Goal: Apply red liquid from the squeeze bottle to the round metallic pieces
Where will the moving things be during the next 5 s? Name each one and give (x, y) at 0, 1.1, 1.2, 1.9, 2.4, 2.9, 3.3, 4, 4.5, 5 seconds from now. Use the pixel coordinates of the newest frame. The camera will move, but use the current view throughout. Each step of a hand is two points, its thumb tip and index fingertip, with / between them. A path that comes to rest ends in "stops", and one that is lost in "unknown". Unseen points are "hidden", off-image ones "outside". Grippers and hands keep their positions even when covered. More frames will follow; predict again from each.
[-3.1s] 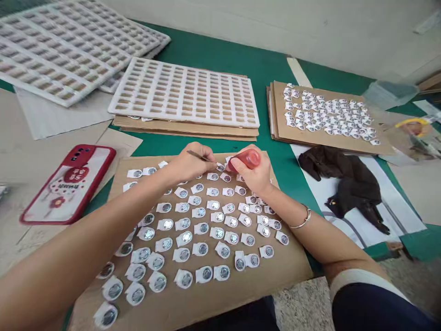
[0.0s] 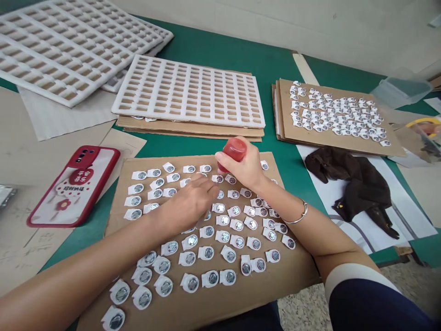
red squeeze bottle: (232, 153) (230, 155) (230, 155) (230, 156) (232, 154) (233, 155) (232, 156) (235, 150) (257, 175) (252, 176)
metal tweezers: (204, 207) (205, 216) (205, 216) (205, 216) (205, 216) (204, 216) (204, 214) (203, 196) (199, 184) (198, 185)
left hand: (211, 197)/(217, 201) (206, 198)/(217, 202) (206, 198)/(217, 202) (205, 199)/(215, 203) (208, 197)/(216, 203) (210, 197)/(215, 202) (211, 197)/(215, 202) (213, 191)/(216, 196) (215, 184)/(214, 190) (214, 184)/(214, 188)
right hand: (216, 155)/(226, 153) (212, 161)/(223, 155) (213, 160)/(223, 154) (213, 159)/(224, 155) (215, 157)/(226, 154) (215, 158)/(227, 153) (215, 161)/(227, 157) (218, 157)/(229, 149) (241, 180)/(248, 168) (238, 179)/(244, 169)

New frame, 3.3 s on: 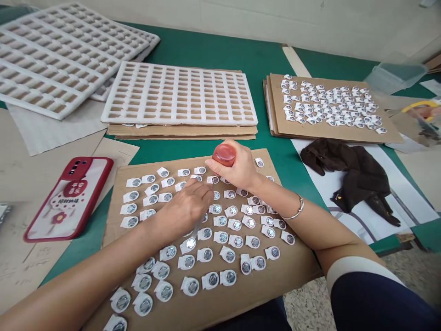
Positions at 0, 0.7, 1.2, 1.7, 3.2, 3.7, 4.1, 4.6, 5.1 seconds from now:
red squeeze bottle: (223, 156) (225, 151) (249, 174) (244, 175) (242, 179) stops
metal tweezers: (200, 217) (197, 199) (193, 187) stops
left hand: (205, 200)/(211, 204) (207, 193)/(211, 197) (208, 186)/(208, 192) (208, 186)/(209, 189) stops
right hand: (206, 163)/(219, 158) (208, 159)/(220, 150) (234, 180)/(240, 168) (231, 179)/(236, 169) (229, 184)/(234, 173) (228, 184)/(233, 173) stops

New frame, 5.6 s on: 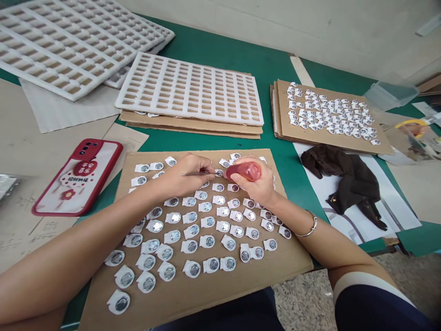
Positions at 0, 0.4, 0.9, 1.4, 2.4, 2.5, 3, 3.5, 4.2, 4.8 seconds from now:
red squeeze bottle: (245, 172) (245, 172) (254, 162) (271, 142) (250, 156) (243, 161) (234, 167) (234, 167) (236, 165) (237, 165)
metal tweezers: (200, 174) (200, 173) (200, 171) (196, 191) (205, 209) (208, 216) (213, 233) stops
left hand: (215, 177)/(214, 179) (215, 176)/(213, 178) (214, 174)/(214, 176) (214, 190)/(215, 190) (215, 201)/(219, 207) (214, 205)/(216, 212) stops
right hand: (232, 176)/(236, 166) (233, 177)/(237, 166) (247, 164)/(248, 157) (273, 128)/(263, 132) (238, 153)/(243, 149) (229, 162)/(237, 155) (216, 175)/(226, 165) (217, 174)/(226, 164) (219, 171)/(228, 161) (220, 172)/(229, 161)

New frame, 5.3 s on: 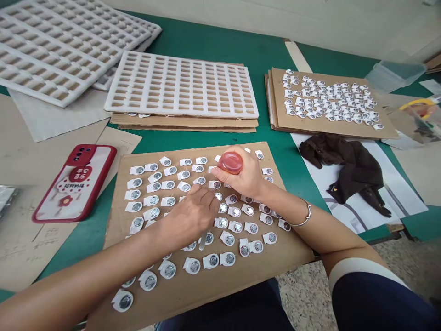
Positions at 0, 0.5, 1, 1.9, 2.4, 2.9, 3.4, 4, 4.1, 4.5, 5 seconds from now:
red squeeze bottle: (229, 164) (230, 165) (231, 166) (231, 168) (231, 169) (231, 169) (231, 170) (231, 170) (231, 170) (287, 121) (268, 151)
metal tweezers: (206, 228) (205, 228) (204, 227) (191, 200) (189, 198) (188, 195) (188, 193) (187, 192) (188, 192) (169, 180) (192, 216)
right hand: (212, 173)/(221, 160) (213, 174)/(222, 161) (213, 174)/(224, 161) (212, 178)/(223, 165) (213, 178)/(224, 165) (213, 178)/(224, 167) (214, 177)/(223, 166) (215, 177)/(224, 166) (216, 175)/(226, 164) (313, 92)/(287, 110) (272, 133)/(260, 139)

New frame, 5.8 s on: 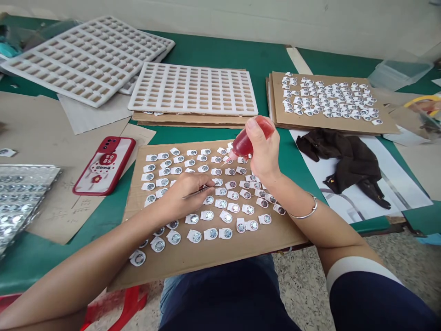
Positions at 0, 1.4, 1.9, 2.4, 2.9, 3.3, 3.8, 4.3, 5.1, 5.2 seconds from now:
red squeeze bottle: (252, 136) (222, 159) (223, 159) (224, 157) (226, 156) stops
metal tweezers: (199, 191) (208, 222) stops
left hand: (213, 188)/(215, 189) (214, 199)/(217, 201) stops
right hand: (249, 123)/(245, 124) (206, 165)/(217, 156) (206, 166)/(217, 156) (209, 163)/(218, 154) (211, 160)/(221, 152) stops

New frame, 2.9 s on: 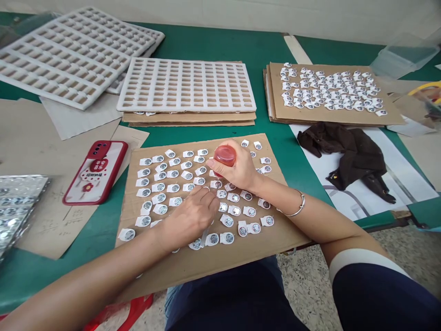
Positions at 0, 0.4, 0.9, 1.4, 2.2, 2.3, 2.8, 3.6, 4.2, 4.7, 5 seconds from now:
red squeeze bottle: (224, 158) (223, 160) (223, 160) (224, 159) (225, 157) (225, 157) (225, 158) (220, 164) (247, 144) (248, 148) (240, 153)
metal tweezers: (207, 226) (207, 227) (206, 226) (207, 226) (206, 225) (207, 225) (206, 225) (200, 203) (191, 189) (192, 192) (193, 192)
left hand: (213, 204)/(214, 208) (213, 203)/(214, 208) (213, 204)/(215, 208) (213, 204)/(215, 208) (213, 204)/(216, 207) (214, 204)/(216, 207) (213, 204)/(216, 207) (211, 195)/(214, 199) (208, 188)/(213, 189) stops
right hand: (207, 164)/(219, 154) (206, 167)/(217, 156) (207, 167)/(217, 156) (207, 166)/(218, 156) (209, 163)/(220, 154) (209, 163)/(220, 154) (209, 167)/(220, 156) (204, 175)/(214, 163) (228, 145)/(238, 139) (235, 145)/(243, 139) (225, 155)/(235, 148)

